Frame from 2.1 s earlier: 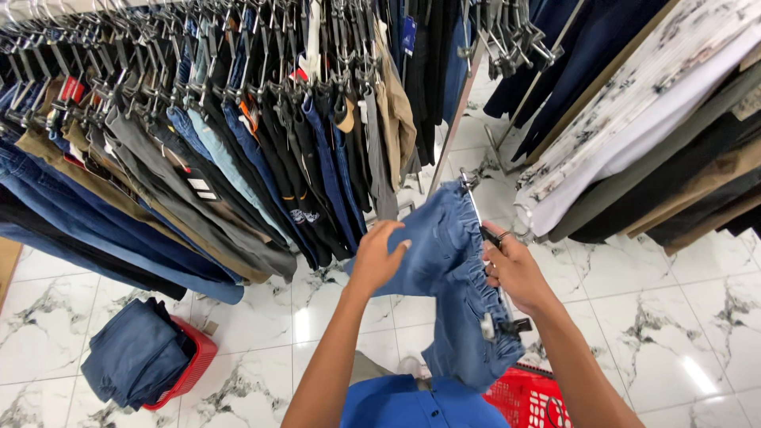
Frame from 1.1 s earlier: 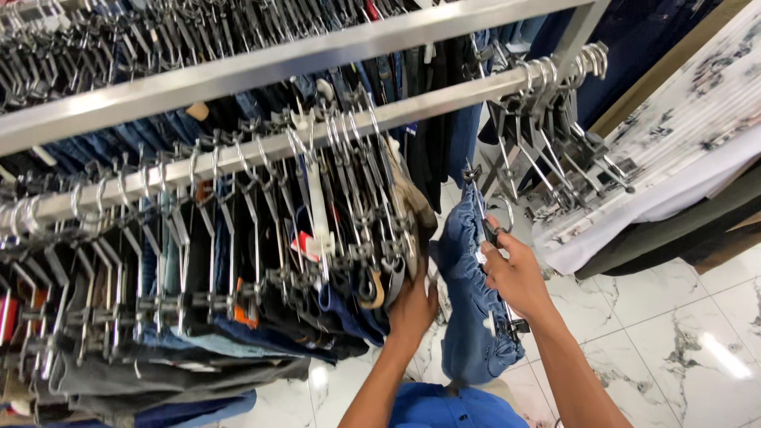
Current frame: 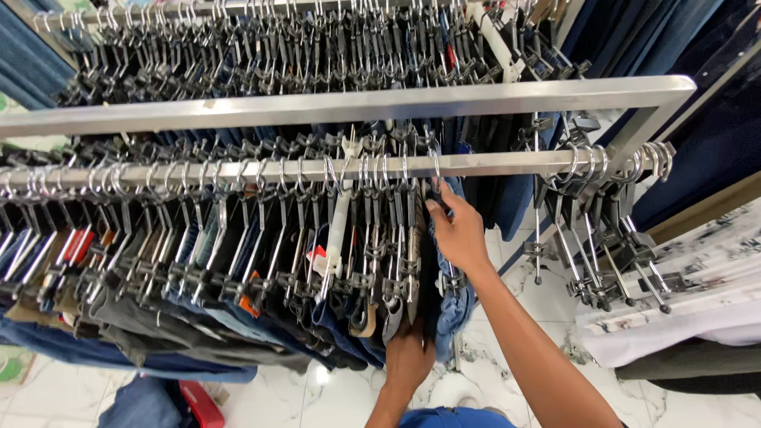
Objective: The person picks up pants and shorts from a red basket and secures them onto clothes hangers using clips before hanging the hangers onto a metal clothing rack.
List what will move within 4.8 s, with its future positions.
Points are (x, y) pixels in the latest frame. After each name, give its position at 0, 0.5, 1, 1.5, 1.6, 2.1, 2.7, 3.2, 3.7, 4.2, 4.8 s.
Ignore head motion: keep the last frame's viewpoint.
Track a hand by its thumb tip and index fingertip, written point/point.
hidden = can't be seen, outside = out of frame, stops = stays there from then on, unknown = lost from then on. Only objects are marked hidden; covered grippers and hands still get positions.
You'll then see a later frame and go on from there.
light blue denim shorts on a clip hanger: (452, 285) (442, 255) (441, 258) (443, 251) (442, 248) (437, 246) (435, 281) stops
dark blue denim shorts with elastic waist: (143, 407) (143, 407) (143, 407) (143, 407) (143, 407) (143, 407) (143, 407) (143, 407) (143, 407) (143, 407) (149, 426)
left hand: (426, 340)/(423, 313) (434, 331)/(413, 308) (423, 355)/(413, 330) (442, 337)/(409, 315) (437, 326)/(412, 317) (425, 334)/(412, 330) (397, 395)/(396, 394) outside outside outside outside
right hand: (431, 207)/(438, 179) (446, 241)/(468, 209) (433, 302)/(437, 274) (443, 314)/(441, 306) (430, 330)/(428, 322) (431, 380)/(418, 340) (457, 408)/(453, 403) outside outside outside outside

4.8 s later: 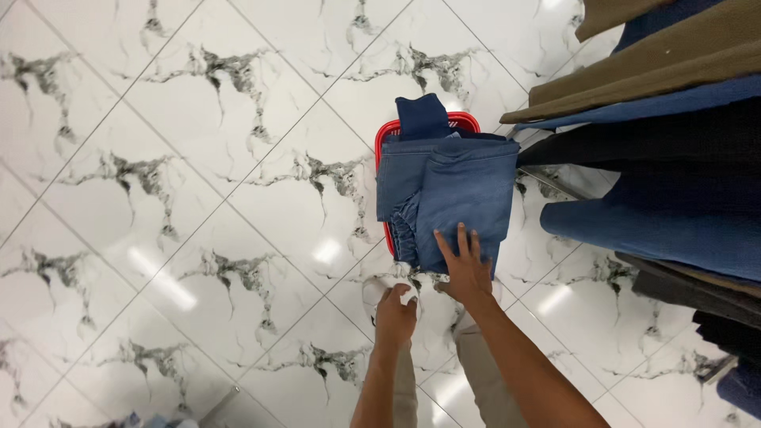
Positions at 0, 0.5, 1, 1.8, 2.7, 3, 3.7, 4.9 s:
dark blue denim shorts with elastic waist: (449, 200) (465, 212) (504, 248) outside outside outside outside outside
left hand: (413, 299)/(409, 290) (424, 256)/(398, 240) (503, 356)/(524, 333) unknown
right hand: (440, 283)/(436, 232) (508, 249)/(502, 233) (583, 298)/(578, 286) outside unknown

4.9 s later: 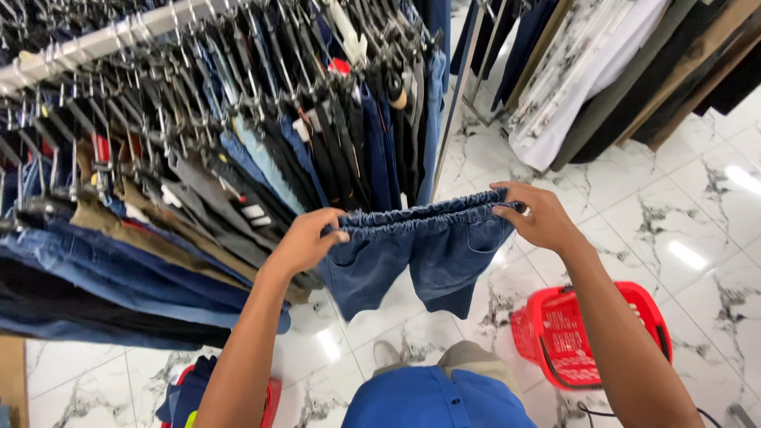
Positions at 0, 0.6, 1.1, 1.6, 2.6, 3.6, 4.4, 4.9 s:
dark blue denim shorts with elastic waist: (416, 252) (490, 152) (490, 126) (491, 116) (485, 90) (510, 181) (503, 177) (493, 177)
metal hanger with black clips: hidden outside outside outside outside (537, 115) (519, 122) (510, 127)
left hand: (348, 232)/(332, 235) (448, 196)/(461, 174) (466, 158)/(476, 146) (495, 80)/(479, 95) (470, 39)/(472, 49) (472, 141)/(467, 135) (481, 129)/(472, 126) (473, 134)/(466, 133)
right hand: (492, 205)/(502, 210) (519, 100)/(517, 97) (499, 66)/(497, 54) (461, 17)/outside (489, 16)/outside (606, 103)/(595, 95) (568, 120)/(560, 116) (561, 123)/(550, 124)

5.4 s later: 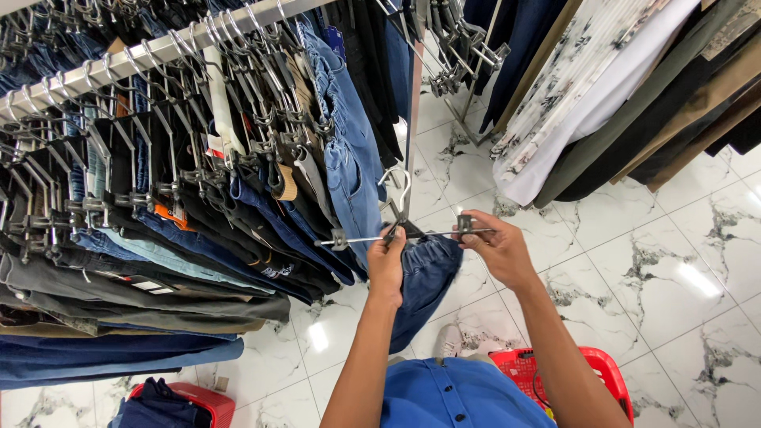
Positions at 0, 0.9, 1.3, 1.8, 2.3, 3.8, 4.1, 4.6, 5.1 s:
dark blue denim shorts with elastic waist: (424, 279) (430, 284) (431, 297) (403, 289) (412, 281) (440, 287) (443, 283) (430, 290) (433, 265)
metal hanger with black clips: (402, 231) (413, 234) (433, 238) (455, 233) (464, 219) (471, 226) (463, 222) (439, 233) (452, 216)
left hand: (400, 230)/(397, 224) (417, 232)/(420, 237) (434, 250)/(423, 242) (383, 238)/(383, 225) (400, 231)/(410, 233) (453, 263)/(430, 264) (440, 272)/(418, 274) (438, 287)/(425, 276) (404, 284)/(376, 266)
right hand: (462, 237)/(462, 212) (461, 247)/(480, 205) (431, 232)/(432, 230) (452, 228)/(454, 225) (455, 218)/(459, 214) (432, 253)/(418, 240) (446, 227)/(412, 210) (441, 250)/(434, 239) (458, 221)/(446, 198)

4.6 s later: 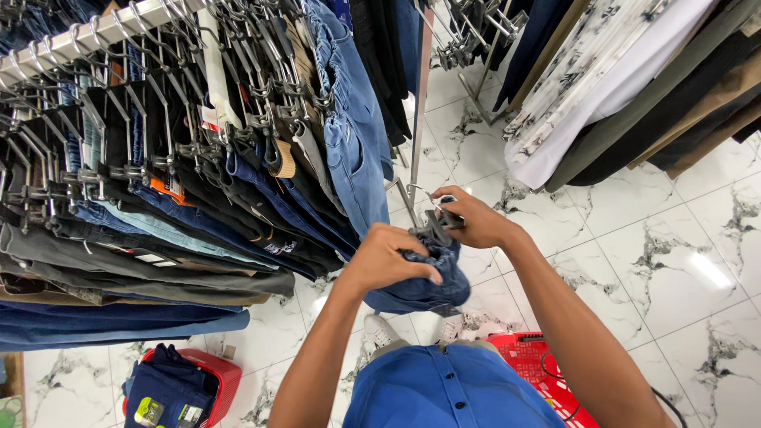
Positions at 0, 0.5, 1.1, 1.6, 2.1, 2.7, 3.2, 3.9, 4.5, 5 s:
dark blue denim shorts with elastic waist: (433, 276) (438, 250) (461, 235) (454, 239) (436, 257) (451, 248) (448, 253) (465, 247) (437, 265) (434, 271)
metal hanger with black clips: (446, 216) (460, 200) (508, 194) (507, 225) (452, 184) (536, 177) (563, 199) (541, 208) (488, 215) (464, 216)
left hand: (441, 275)/(428, 263) (407, 268)/(378, 248) (382, 220)/(380, 214) (391, 196)/(401, 196) (440, 203)/(451, 203) (381, 257)/(397, 246) (382, 231)/(388, 224) (412, 218)/(413, 213) (439, 214)/(435, 213) (433, 223)/(429, 221)
right hand: (447, 234)/(440, 223) (466, 206)/(455, 181) (503, 208)/(516, 190) (487, 241)/(500, 226) (438, 213)/(453, 181) (490, 187)/(521, 187) (534, 215)/(549, 219) (547, 222)/(554, 208) (472, 220)/(492, 224) (438, 222)/(430, 207)

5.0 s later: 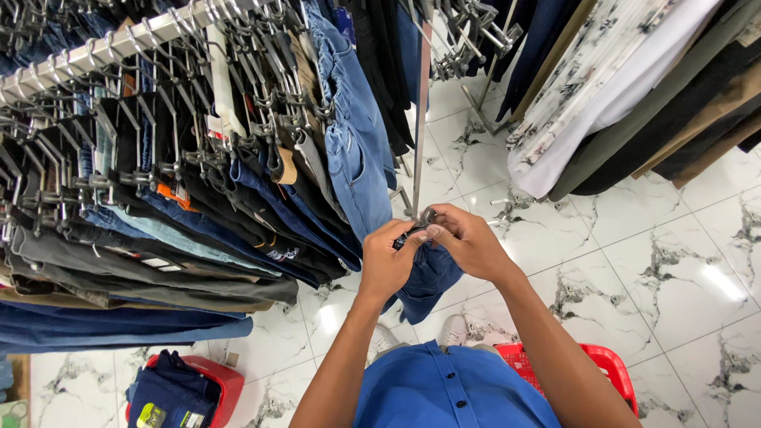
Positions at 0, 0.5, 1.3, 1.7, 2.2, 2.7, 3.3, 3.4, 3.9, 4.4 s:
dark blue denim shorts with elastic waist: (428, 276) (436, 279) (420, 285) (430, 292) (442, 276) (480, 268) (480, 254) (479, 252) (473, 250) (466, 254)
metal hanger with black clips: (458, 221) (463, 227) (450, 227) (432, 245) (429, 222) (457, 203) (507, 189) (510, 190) (477, 196) (477, 204)
left hand: (427, 228)/(423, 226) (415, 267)/(413, 252) (407, 257)/(401, 253) (425, 262)/(410, 257) (416, 273)/(416, 251) (398, 249)/(410, 246) (385, 224)/(388, 223) (385, 219)/(383, 222) (417, 220)/(410, 188) (411, 219)/(410, 194)
right hand: (432, 227)/(425, 213) (442, 241)/(440, 227) (419, 259)/(411, 233) (410, 278)/(416, 225) (468, 250)/(472, 215) (515, 222)/(525, 196) (580, 191)/(578, 165) (582, 190)/(571, 166) (551, 188)/(540, 168) (536, 206)/(543, 181)

